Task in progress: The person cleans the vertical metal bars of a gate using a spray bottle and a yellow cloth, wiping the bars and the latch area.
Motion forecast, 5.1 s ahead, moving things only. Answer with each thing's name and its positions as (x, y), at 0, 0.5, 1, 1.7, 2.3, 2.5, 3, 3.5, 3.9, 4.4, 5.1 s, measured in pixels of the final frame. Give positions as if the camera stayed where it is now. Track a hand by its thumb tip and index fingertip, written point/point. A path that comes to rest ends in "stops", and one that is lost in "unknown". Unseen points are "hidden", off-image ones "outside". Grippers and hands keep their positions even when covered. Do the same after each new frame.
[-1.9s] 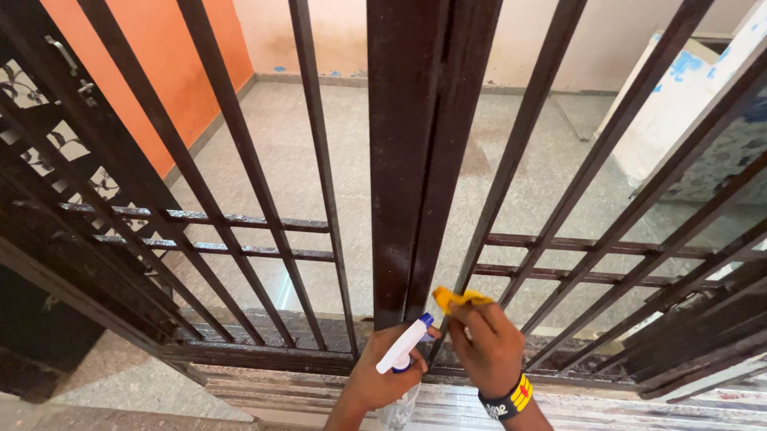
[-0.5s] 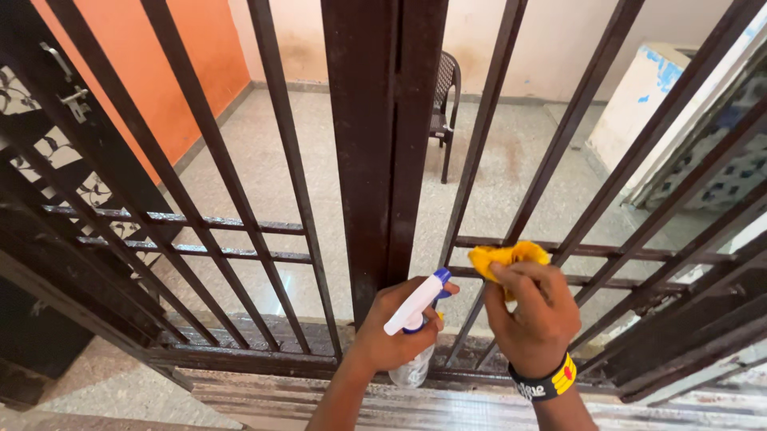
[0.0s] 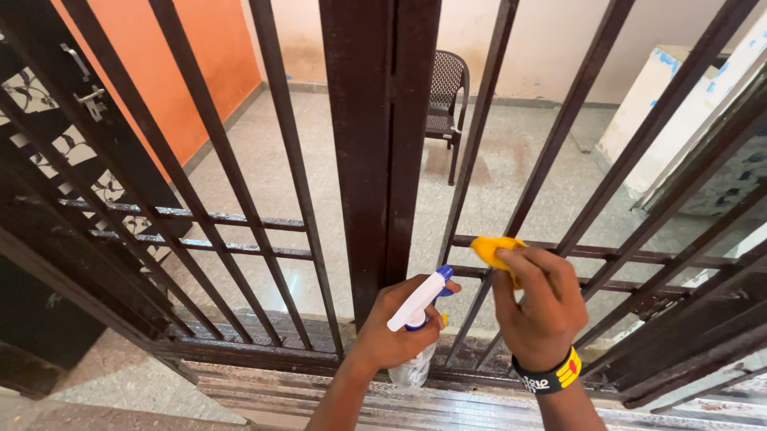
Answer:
clear spray bottle with white and blue nozzle: (415, 321) (417, 325) (415, 325) (419, 328) (421, 319) (423, 318) (425, 318) (426, 316) (427, 316) (424, 314) (423, 304)
yellow cloth: (496, 251) (494, 243) (475, 265) (475, 263) (474, 260) (476, 262) (477, 263) (477, 262) (477, 262) (476, 263) (477, 252)
left hand: (438, 323)/(454, 291) (440, 326)/(456, 294) (439, 326)/(454, 295) (443, 329)/(458, 297) (444, 321)/(457, 289) (445, 318)/(457, 288) (445, 318)/(459, 289) (450, 318)/(462, 287) (448, 320)/(462, 285) (448, 316)/(457, 284) (446, 310)/(459, 276)
right hand: (503, 267)/(506, 254) (499, 259)/(502, 244) (475, 283)/(479, 265) (476, 283)/(478, 265) (476, 278)/(479, 263) (476, 278)/(480, 264) (476, 279)/(480, 265) (478, 278)/(482, 264) (476, 277)/(482, 263) (478, 279)/(482, 265) (482, 266)/(486, 254)

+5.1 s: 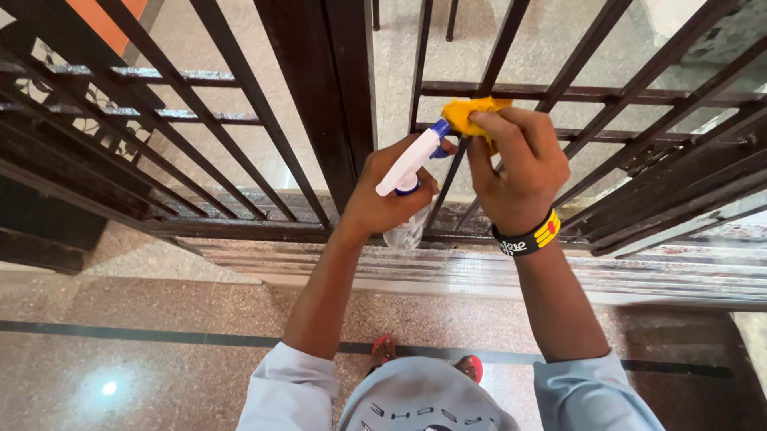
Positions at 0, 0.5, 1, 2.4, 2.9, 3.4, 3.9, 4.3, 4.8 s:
clear spray bottle with white and blue nozzle: (407, 182) (406, 184) (400, 189) (430, 188) (431, 188) (426, 185) (427, 188) (446, 185) (470, 183)
yellow cloth: (471, 115) (475, 117) (465, 131) (542, 89) (538, 93) (520, 103) (541, 129) (565, 129) (565, 126)
left hand: (434, 187)/(448, 147) (432, 186)/(448, 148) (427, 188)/(442, 152) (452, 188)/(472, 148) (453, 186)/(472, 147) (450, 185)/(467, 146) (450, 184)/(465, 144) (468, 184)/(485, 139) (496, 186)/(510, 129)
right hand: (477, 133)/(481, 116) (477, 137)/(480, 120) (471, 153)/(471, 131) (558, 107)/(557, 91) (541, 110)/(551, 95) (528, 121)/(540, 106) (549, 147)/(556, 134) (570, 141)/(587, 124) (573, 139)/(591, 119)

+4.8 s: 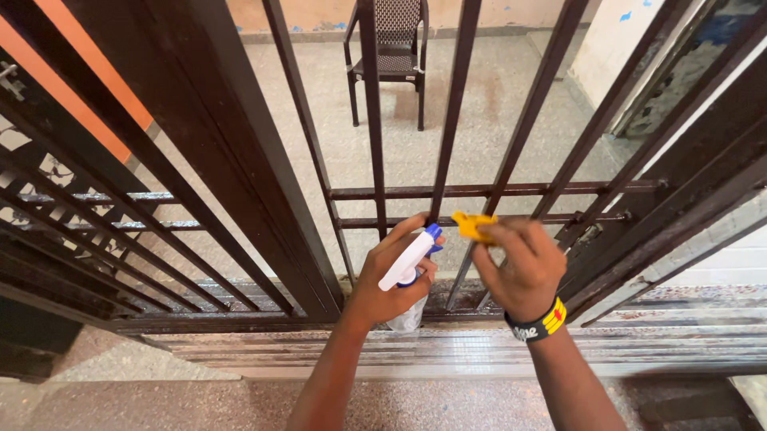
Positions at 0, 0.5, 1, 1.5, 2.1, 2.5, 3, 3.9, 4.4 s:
clear spray bottle with white and blue nozzle: (406, 275) (409, 277) (417, 279) (420, 282) stops
yellow cloth: (473, 226) (477, 211) (488, 194) (487, 189) (479, 199) (541, 193) (536, 197) (515, 234) (529, 203)
left hand: (429, 277)/(435, 228) (426, 276)/(440, 240) (432, 281)/(444, 249) stops
right hand: (483, 235)/(489, 221) (488, 220)/(493, 207) (497, 204)/(503, 193) (496, 201)/(503, 189) (492, 209)/(496, 197) (544, 211)/(553, 201) (540, 211)/(546, 198) (522, 241)/(531, 231) (538, 213)/(547, 203)

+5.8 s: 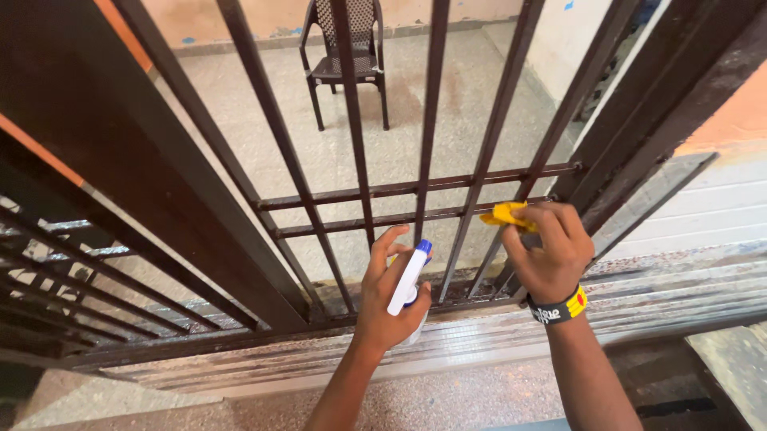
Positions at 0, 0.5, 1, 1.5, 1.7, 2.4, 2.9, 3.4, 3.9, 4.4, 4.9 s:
clear spray bottle with white and blue nozzle: (407, 295) (409, 294) (403, 300) (410, 316) (416, 323) (406, 324) (406, 324) (403, 323) (397, 316) (396, 294) (394, 295)
yellow cloth: (507, 215) (498, 227) (501, 228) (493, 244) (494, 233) (495, 233) (491, 247) (483, 256) (481, 263) (460, 233) (466, 213)
left hand: (423, 284)/(427, 253) (425, 285)/(431, 252) (418, 295)/(426, 260) (429, 308)/(433, 279) (450, 332)/(443, 284) (434, 317)/(434, 287) (432, 319)/(433, 289) (428, 319)/(431, 289) (424, 309)/(424, 278) (426, 285)/(426, 257) (423, 288)/(423, 260)
right hand: (513, 221)/(522, 210) (507, 228)/(514, 217) (507, 232)/(514, 225) (501, 250)/(507, 249) (499, 244)/(505, 237) (501, 247)/(507, 241) (494, 256)/(500, 251) (487, 265)/(492, 260) (486, 267)/(492, 262) (463, 243)/(466, 232) (472, 226)/(474, 215)

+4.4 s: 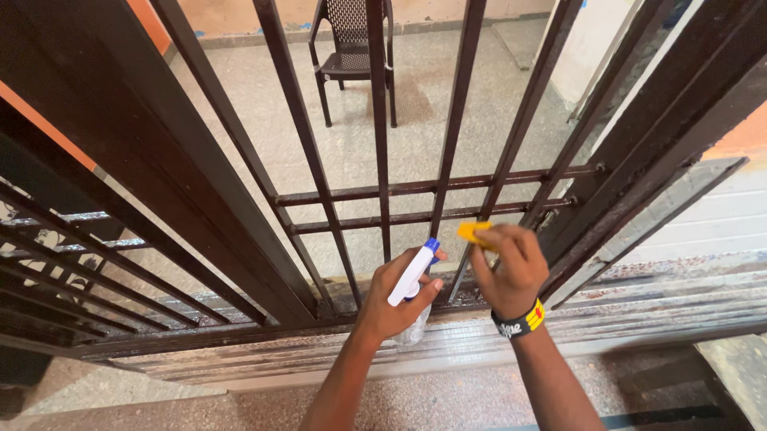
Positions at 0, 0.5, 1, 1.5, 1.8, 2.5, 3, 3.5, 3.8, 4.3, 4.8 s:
clear spray bottle with white and blue nozzle: (410, 291) (407, 292) (401, 291) (398, 291) (396, 289) (393, 291) (393, 294) (389, 298) (386, 297) (382, 297) (373, 303)
yellow cloth: (475, 232) (483, 212) (484, 213) (481, 220) (473, 234) (469, 242) (471, 242) (474, 240) (443, 231) (428, 239) (426, 260)
left hand: (440, 283)/(441, 255) (437, 285)/(437, 258) (429, 284)/(429, 257) (426, 282)/(427, 255) (425, 281)/(424, 254) (421, 282)/(421, 254) (422, 287)/(421, 259) (419, 290)/(419, 263) (415, 289)/(415, 264) (412, 289)/(412, 264) (403, 294)/(402, 268)
right hand: (477, 242)/(482, 232) (487, 225)/(491, 214) (485, 224)/(489, 215) (484, 231)/(487, 222) (479, 239)/(482, 233) (476, 254)/(475, 240) (478, 249)/(478, 239) (481, 246)/(479, 236) (452, 248)/(450, 235) (438, 254)/(432, 240) (432, 270)/(430, 256)

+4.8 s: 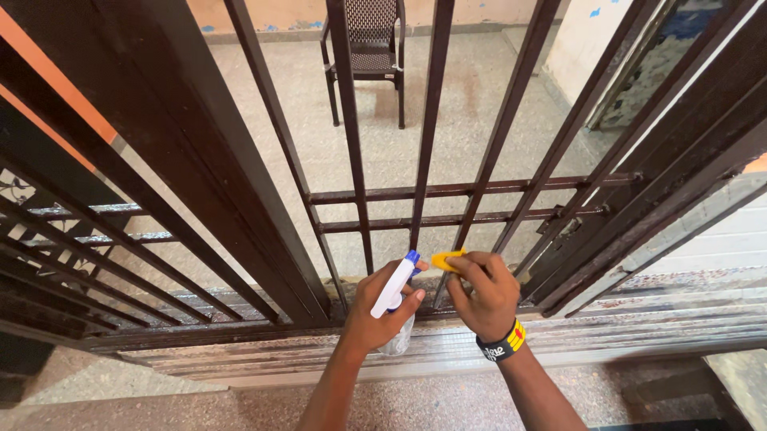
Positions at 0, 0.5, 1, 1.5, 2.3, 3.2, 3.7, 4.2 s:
clear spray bottle with white and blue nozzle: (393, 302) (373, 307) (371, 312) (369, 308) (381, 297) (379, 296) stops
yellow cloth: (447, 260) (411, 255) (420, 244) (423, 237) (421, 255) (430, 233) (426, 229) (423, 265)
left hand: (423, 294)/(423, 267) (398, 299)/(397, 273) (398, 301)/(397, 275) (397, 298)/(397, 268) (409, 292)/(384, 237) (408, 289)/(390, 238) (403, 287)/(390, 242) (400, 283)/(385, 240)
right hand: (453, 270)/(452, 256) (422, 268)/(414, 253) (430, 256)/(421, 245) (434, 250)/(426, 237) (428, 263)/(426, 253) (437, 247)/(430, 234) (436, 245)/(429, 232) (433, 278)/(428, 262)

